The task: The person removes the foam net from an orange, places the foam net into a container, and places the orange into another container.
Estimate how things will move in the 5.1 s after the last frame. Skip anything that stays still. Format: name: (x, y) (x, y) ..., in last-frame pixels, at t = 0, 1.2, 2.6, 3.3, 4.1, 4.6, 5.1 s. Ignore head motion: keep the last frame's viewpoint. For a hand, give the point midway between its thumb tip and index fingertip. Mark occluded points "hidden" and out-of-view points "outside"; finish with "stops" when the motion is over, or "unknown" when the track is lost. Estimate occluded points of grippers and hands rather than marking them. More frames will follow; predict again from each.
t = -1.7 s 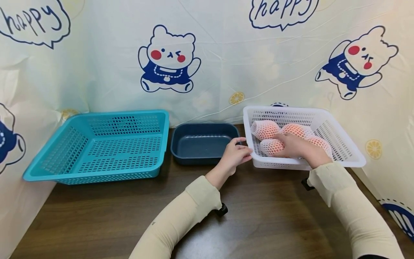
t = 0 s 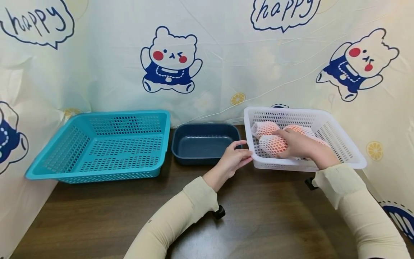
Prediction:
orange: (277, 145) (273, 138) (238, 152) (224, 173) (218, 180) (219, 182) (221, 186)
white foam net: (273, 145) (268, 138) (234, 152) (221, 173) (216, 179) (217, 181) (219, 183)
left hand: (244, 146) (239, 147) (215, 162) (199, 166) (198, 169) (198, 170) (202, 171)
right hand: (268, 145) (261, 138) (226, 149) (213, 170) (206, 176) stops

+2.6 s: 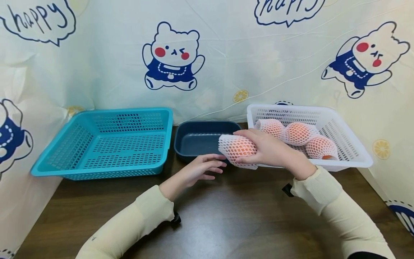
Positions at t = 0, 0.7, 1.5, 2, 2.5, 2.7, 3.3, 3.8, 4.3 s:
orange: (241, 150) (227, 171) (220, 178) (222, 180) (223, 184) (224, 184) (224, 185) (221, 186) (219, 188)
white foam net: (237, 150) (224, 171) (218, 177) (220, 179) (221, 182) (222, 182) (222, 183) (220, 184) (218, 185)
left hand: (217, 160) (202, 164) (201, 167) (201, 168) (204, 169) (207, 171) stops
right hand: (228, 147) (215, 168) (209, 174) (210, 174) (210, 173) (211, 173) (214, 172) (214, 172) (211, 177)

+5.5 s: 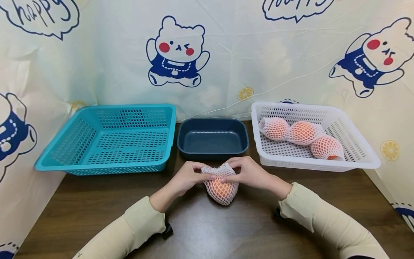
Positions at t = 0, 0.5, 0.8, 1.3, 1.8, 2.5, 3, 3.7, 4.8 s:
orange: (222, 188) (221, 188) (219, 187) (219, 188) (220, 187) (218, 185) stops
white foam net: (221, 183) (219, 184) (218, 183) (218, 182) (219, 183) (218, 180) (216, 180) (215, 174) (218, 169)
left hand: (209, 176) (207, 175) (207, 173) (210, 173) (210, 176) (211, 173) (209, 177) (209, 171) (218, 183)

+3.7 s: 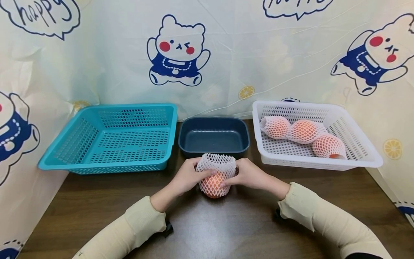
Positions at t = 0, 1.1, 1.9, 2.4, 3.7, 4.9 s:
white foam net: (216, 173) (219, 168) (223, 163) (214, 145) (208, 134) (205, 139)
left hand: (210, 170) (219, 181) (217, 180) (213, 183) stops
right hand: (216, 181) (217, 173) (219, 166) (211, 149) (203, 136) (208, 139)

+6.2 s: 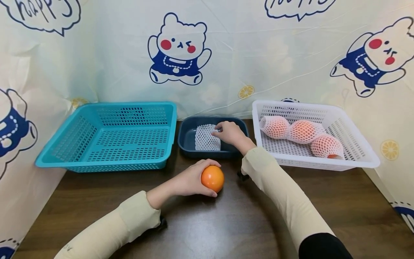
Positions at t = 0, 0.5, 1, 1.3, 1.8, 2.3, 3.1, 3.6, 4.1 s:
orange: (212, 178) (203, 169) (188, 153) (172, 143) (156, 140) (143, 137) (123, 131) (113, 131) (100, 134)
left hand: (213, 180) (203, 169) (188, 151) (173, 140) (156, 134) (142, 130) (121, 125) (109, 125) (97, 127)
right hand: (207, 131) (203, 130) (193, 134) (185, 139) (171, 146) (165, 147) stops

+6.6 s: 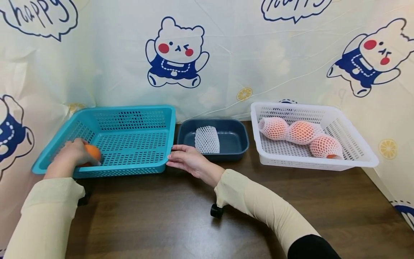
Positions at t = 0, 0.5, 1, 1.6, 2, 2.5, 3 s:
right hand: (163, 152) (163, 152) (163, 152) (165, 152) (169, 152) (180, 158) (192, 158)

